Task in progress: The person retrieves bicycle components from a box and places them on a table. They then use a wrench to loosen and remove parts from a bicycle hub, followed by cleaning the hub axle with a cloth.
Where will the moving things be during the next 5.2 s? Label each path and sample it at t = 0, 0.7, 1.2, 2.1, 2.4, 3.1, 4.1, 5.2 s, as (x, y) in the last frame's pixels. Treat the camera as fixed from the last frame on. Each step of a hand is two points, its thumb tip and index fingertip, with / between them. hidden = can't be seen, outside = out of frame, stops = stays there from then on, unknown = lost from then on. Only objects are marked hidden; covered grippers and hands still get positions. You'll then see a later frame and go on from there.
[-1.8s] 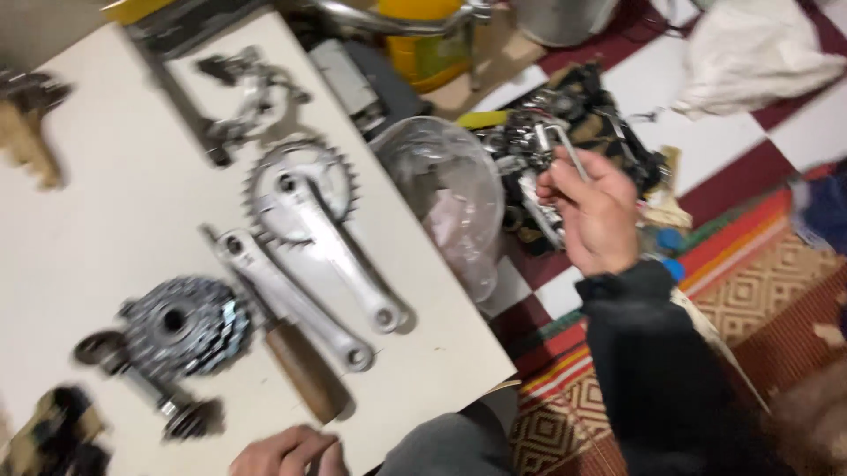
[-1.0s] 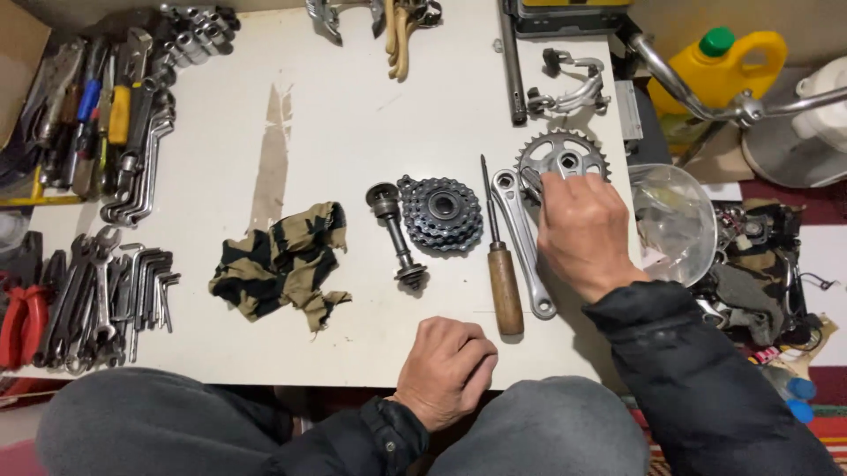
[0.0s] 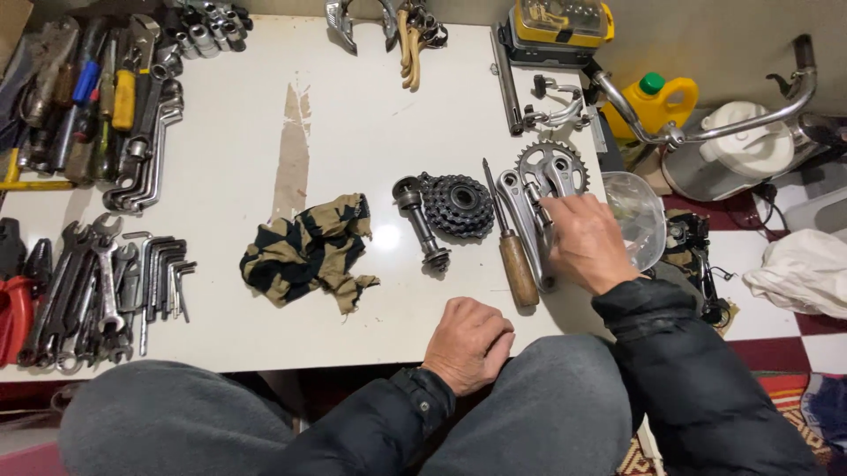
camouflage cloth rag: (307, 254) (351, 239) (355, 268) (348, 292) stops
bicycle axle with bearing cups: (421, 226) (421, 226) (422, 222) (360, 244) (339, 229) (340, 251) (290, 228) outside
left hand: (508, 333)/(508, 333) (333, 271)/(321, 226) (341, 255)/(344, 258) (352, 238)/(356, 263) (330, 227)/(336, 219) (338, 268)/(337, 248) (295, 235)/(296, 242) outside
right hand: (561, 229)/(544, 200) (452, 264)/(448, 235) (417, 273)/(440, 243) (353, 300)/(365, 276) (340, 292)/(353, 233) (368, 234)/(368, 252) (489, 155)/(486, 165) (58, 326)/(76, 301)

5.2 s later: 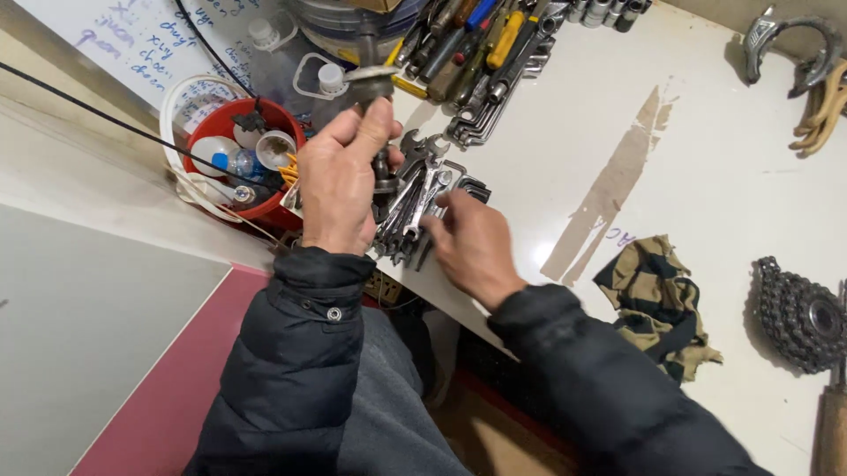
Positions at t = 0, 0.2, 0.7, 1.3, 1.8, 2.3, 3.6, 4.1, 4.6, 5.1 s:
bicycle axle with bearing cups: (376, 126) (396, 120) (414, 133) (589, 188) (702, 258) (726, 274) (713, 271) (711, 272) (710, 275) (712, 281)
small silver open-end wrench: (422, 201) (447, 205) (525, 217) (669, 239) (833, 301) (824, 305) outside (825, 301) (802, 300) (794, 310)
left hand: (381, 100)/(389, 115) (409, 105)/(410, 117) (432, 121)/(428, 119) (606, 203)/(601, 204) (714, 279)/(716, 256) (730, 296)/(740, 268) (712, 296)/(705, 308) (717, 295)/(716, 297) (713, 296)/(721, 286) (711, 303)/(703, 316)
right hand: (424, 222)/(437, 206) (407, 223)/(427, 202) (419, 218)/(431, 199) (656, 270)/(658, 246) (827, 331)/(830, 283) (836, 332)/(816, 289) outside (821, 346)/(832, 291) (819, 342)/(803, 299) (801, 350)/(794, 305)

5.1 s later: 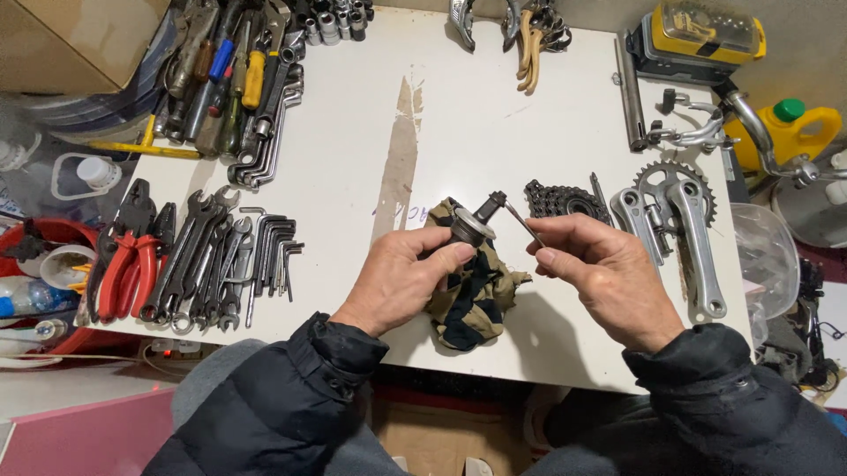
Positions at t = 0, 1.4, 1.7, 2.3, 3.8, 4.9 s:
bicycle axle with bearing cups: (458, 235) (461, 237) (466, 236) (470, 249) (459, 246) (416, 198)
small silver open-end wrench: (529, 230) (551, 220) (535, 212) (534, 213) (545, 232) (360, 236)
left hand: (463, 254)/(465, 267) (464, 251)/(468, 268) (466, 242)/(471, 258) (473, 239)/(476, 267) (461, 237)/(465, 262) (411, 209)/(439, 224)
right hand: (544, 261)/(529, 226) (550, 234)/(546, 228) (551, 230)/(535, 211) (547, 229)/(530, 204) (546, 219)/(535, 200) (399, 248)/(393, 222)

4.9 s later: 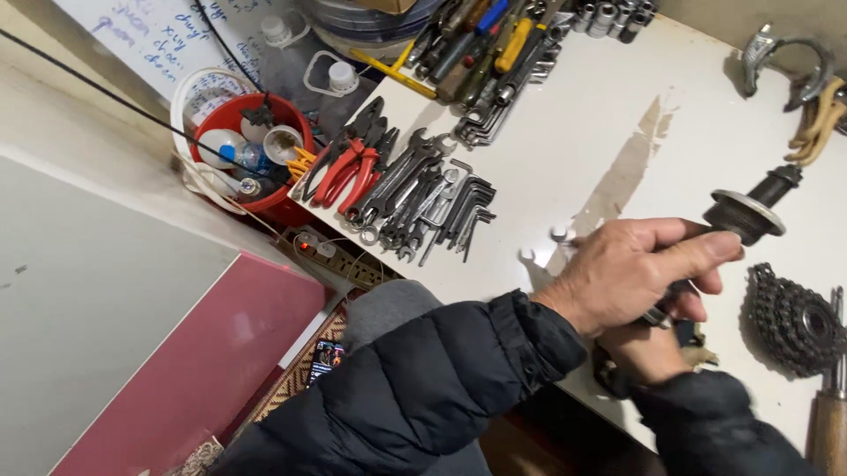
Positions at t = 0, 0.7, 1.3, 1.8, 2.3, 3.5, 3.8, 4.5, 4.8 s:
bicycle axle with bearing cups: (721, 238) (709, 212) (714, 218) hidden hidden hidden hidden hidden (647, 275)
small silver open-end wrench: (566, 242) (506, 238) (489, 237) (499, 269) stops
left hand: (725, 248)/(723, 273) (698, 233)/(715, 258) (705, 247)/(726, 271) (707, 250)/(734, 253) (699, 249)/(729, 249) (684, 241)/(714, 250) (671, 229)/(704, 228) (652, 204)/(682, 219) (652, 203)/(675, 191)
right hand: (593, 269)/(596, 242) (501, 255)/(509, 227) (487, 236)/(491, 215) (415, 213)/(406, 202) (411, 210)/(409, 200) (417, 198)/(413, 194) (424, 209)/(414, 204) (408, 195)/(401, 199) (409, 202)/(409, 199)

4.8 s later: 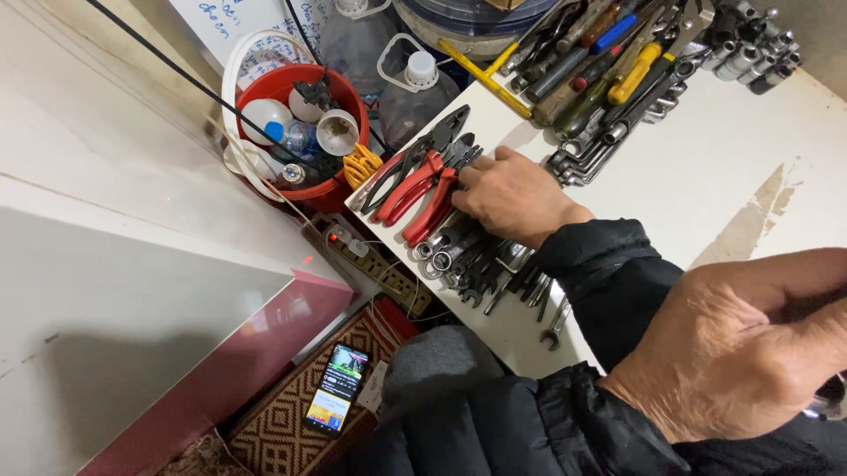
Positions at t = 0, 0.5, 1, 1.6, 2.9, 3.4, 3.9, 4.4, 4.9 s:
bicycle axle with bearing cups: (828, 394) (831, 397) (832, 399) outside outside outside outside outside outside
long dark combination wrench: hidden hidden (496, 191) hidden outside outside outside outside outside
left hand: outside outside outside outside outside outside outside outside outside/(844, 458)
right hand: (474, 203)/(474, 200) (475, 201)/(459, 198) (513, 167)/(501, 165) (747, 290)/(760, 278) outside outside outside outside outside

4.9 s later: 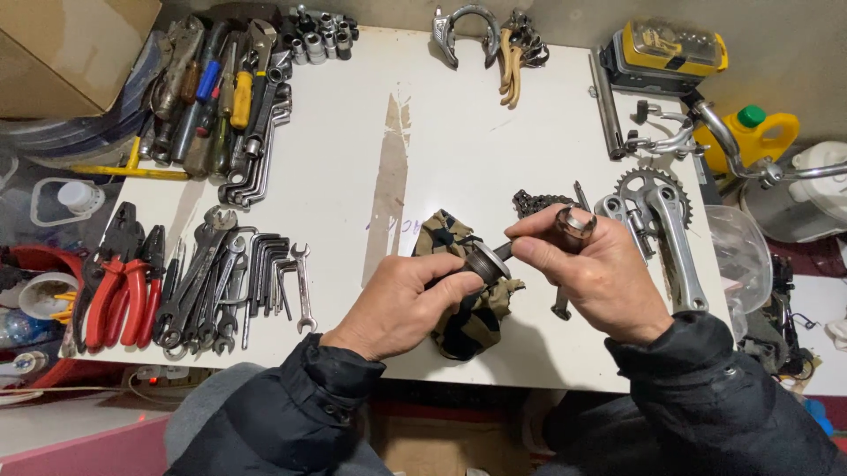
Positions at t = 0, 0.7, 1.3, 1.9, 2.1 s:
right hand: (522, 251)/(511, 244) (519, 246)/(511, 251) (522, 259)/(505, 237) (519, 245)/(512, 248) (525, 258)/(502, 217)

